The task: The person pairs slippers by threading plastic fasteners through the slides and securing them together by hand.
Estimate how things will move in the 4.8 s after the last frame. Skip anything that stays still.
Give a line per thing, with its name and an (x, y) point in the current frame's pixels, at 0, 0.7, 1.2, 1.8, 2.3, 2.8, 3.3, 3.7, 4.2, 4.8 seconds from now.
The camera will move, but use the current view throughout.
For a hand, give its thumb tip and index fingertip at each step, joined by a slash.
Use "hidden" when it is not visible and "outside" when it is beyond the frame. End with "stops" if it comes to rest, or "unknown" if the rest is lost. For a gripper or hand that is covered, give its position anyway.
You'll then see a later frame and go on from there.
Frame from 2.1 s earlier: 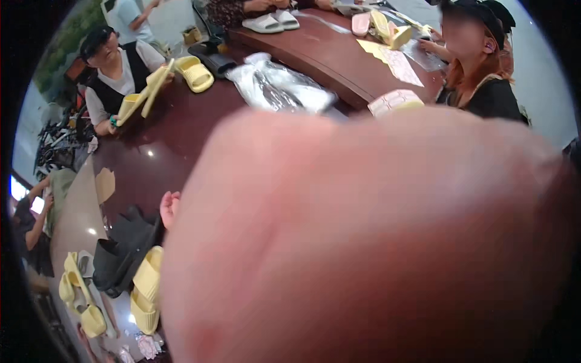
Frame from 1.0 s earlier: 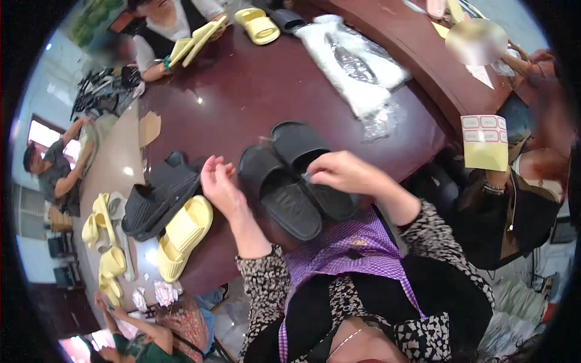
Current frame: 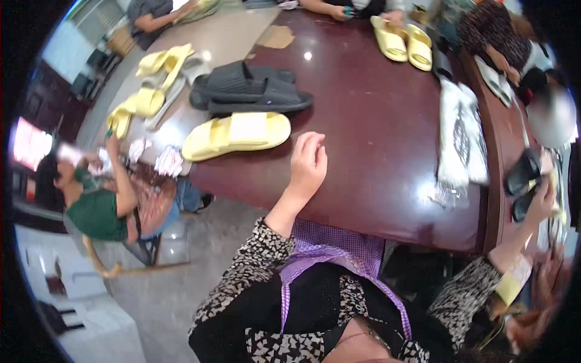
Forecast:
pair of black slippers: (525, 184) (517, 222) stops
yellow slipper: (211, 140) (279, 183) (387, 164) (365, 146) (364, 171) (360, 173) (351, 176) (394, 198) (388, 165) (389, 155)
yellow slipper: (254, 130) (331, 147) (403, 107) (358, 86) (344, 130) (327, 125) (310, 119) (318, 139) (333, 151) (350, 149)
left hand: (315, 147)/(315, 136) (328, 169)/(323, 144) (387, 147)/(383, 112) (335, 110)/(347, 91) (318, 133)/(307, 109) (323, 142)/(308, 118) (306, 135)/(290, 112) (307, 138)/(303, 117) (324, 142)/(317, 123) (360, 198)/(373, 184)
right hand: (547, 183)/(547, 177) (376, 193)/(375, 178) (354, 208)/(390, 178) (366, 190)/(380, 176) (388, 190)/(388, 184) (382, 194)/(383, 186) (377, 198)/(379, 188) (425, 186)/(424, 179) (407, 123)/(415, 114) (444, 196)/(447, 194)

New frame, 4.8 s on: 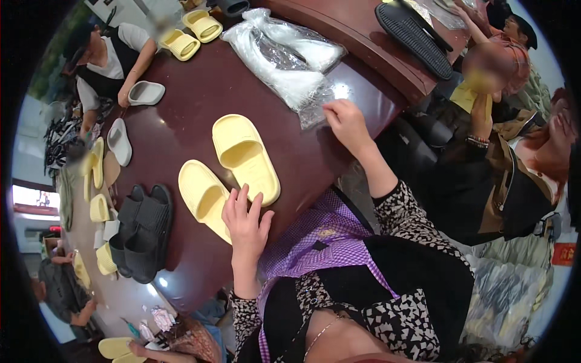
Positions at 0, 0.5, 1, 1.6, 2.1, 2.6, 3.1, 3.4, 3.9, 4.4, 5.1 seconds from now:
thin clear plastic fastener: hidden hidden (332, 125) (308, 139) (297, 144) (291, 166) (272, 222) (260, 214) (285, 186) (288, 213) (230, 171)
left hand: (267, 212)/(258, 195) (262, 203)/(254, 193) (262, 194)/(254, 185) (298, 145)/(299, 139) (288, 155)/(292, 151) (275, 200)/(274, 200) (221, 237)/(215, 238) (233, 220)/(227, 213) (281, 212)/(285, 202) (268, 238)/(266, 234) (228, 185)/(229, 187)
right hand: (326, 111)/(327, 107) (311, 102)/(315, 104) (339, 132)/(343, 131) (312, 150)/(316, 147) (285, 125)/(272, 110) (287, 113)/(275, 99) (293, 115)/(282, 96) (277, 216)/(270, 212) (288, 143)/(282, 142) (291, 167)/(290, 165) (241, 139)/(245, 138)

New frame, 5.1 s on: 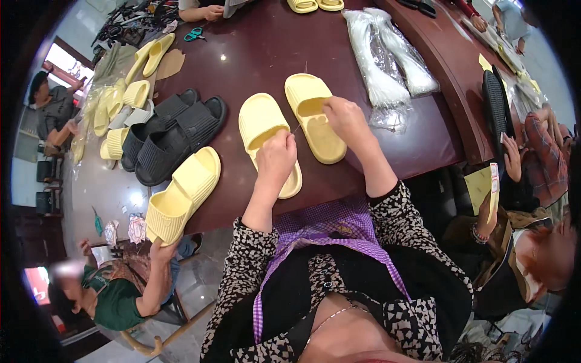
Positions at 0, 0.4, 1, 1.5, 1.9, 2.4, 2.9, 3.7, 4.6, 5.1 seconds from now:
yellow slipper: (314, 118) (314, 118) (314, 118) (314, 118) (314, 118) (314, 118) (314, 118) (314, 118) (314, 118) (329, 142)
yellow slipper: (265, 136) (265, 136) (266, 139) (284, 153) stops
thin clear plastic fastener: (300, 124) (299, 127) (259, 86) (254, 79) (275, 91) (282, 96) (283, 100) (283, 101) (284, 105) (302, 88)
left hand: (291, 136)/(289, 138) (288, 136)/(287, 138) (281, 137)/(283, 133) (280, 138)/(280, 127) (280, 96)/(283, 94) (276, 99)/(280, 100) (278, 101)/(279, 101) (275, 105)/(277, 107) (270, 108)/(269, 109) (247, 112)/(243, 102)
right hand: (327, 104)/(330, 104) (318, 74)/(324, 75) (269, 91)/(267, 89) (264, 88)/(264, 87) (281, 92)/(276, 89) (289, 98)/(288, 95) (288, 103)/(289, 102) (288, 99)/(289, 100) (284, 109)/(282, 110) (309, 112)/(311, 106)

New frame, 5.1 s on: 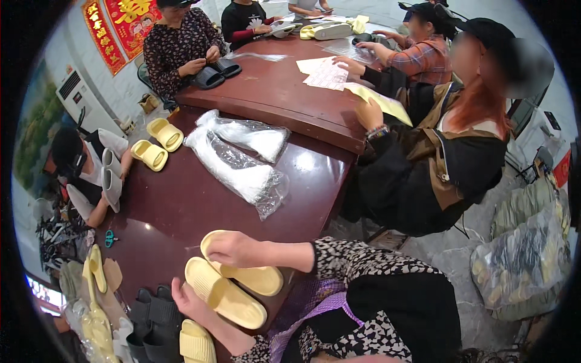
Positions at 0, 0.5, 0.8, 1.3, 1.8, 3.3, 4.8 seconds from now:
yellow slipper: (245, 266) (239, 256) (255, 159) (298, 92) (338, 92) stops
yellow slipper: (224, 292) (228, 287) (239, 201) (266, 93) (335, 101) stops
yellow slipper: (200, 358) (200, 358) (200, 358) outside (201, 341) (205, 276) (207, 284)
yellow slipper: (196, 339) (196, 339) (196, 339) (194, 340) (219, 291) (239, 257) (239, 257)
thin clear plastic fastener: (195, 249) (201, 236) hidden hidden hidden hidden hidden
left hand: (184, 285)/(176, 279) (197, 294)/(193, 289) (201, 288)/(195, 283) (203, 353)/(190, 354) (232, 314)/(215, 307) (228, 292)/(220, 284) (280, 224)/(280, 220)
right hand: (214, 260)/(211, 255) (228, 272)/(236, 268) (252, 185)/(254, 181) (259, 120)/(255, 113) (229, 274)/(224, 266) (274, 178)/(273, 175) (253, 190)/(250, 184)

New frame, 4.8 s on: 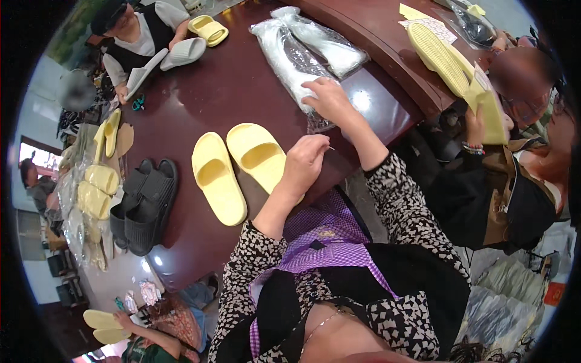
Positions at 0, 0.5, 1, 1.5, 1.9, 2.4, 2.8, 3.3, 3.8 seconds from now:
thin clear plastic fastener: (329, 145) (317, 193) (254, 216) (257, 200) (278, 175) (288, 205) (290, 206) (275, 197) (245, 162)
left hand: (325, 146)/(327, 142) (304, 212)/(306, 210) (211, 234)/(211, 230) (228, 194)/(229, 186) (273, 197)/(278, 191) (268, 222)/(266, 216) (270, 224)/(268, 220) (259, 214)/(257, 212) (237, 175)/(235, 174)
right hand: (310, 98)/(309, 89) (304, 94)/(304, 85) (304, 91)/(304, 84) (264, 202)/(260, 198) (268, 149)/(270, 152) (298, 165)/(300, 163) (302, 170)/(304, 165) (277, 161)/(277, 152) (267, 141)/(268, 136)

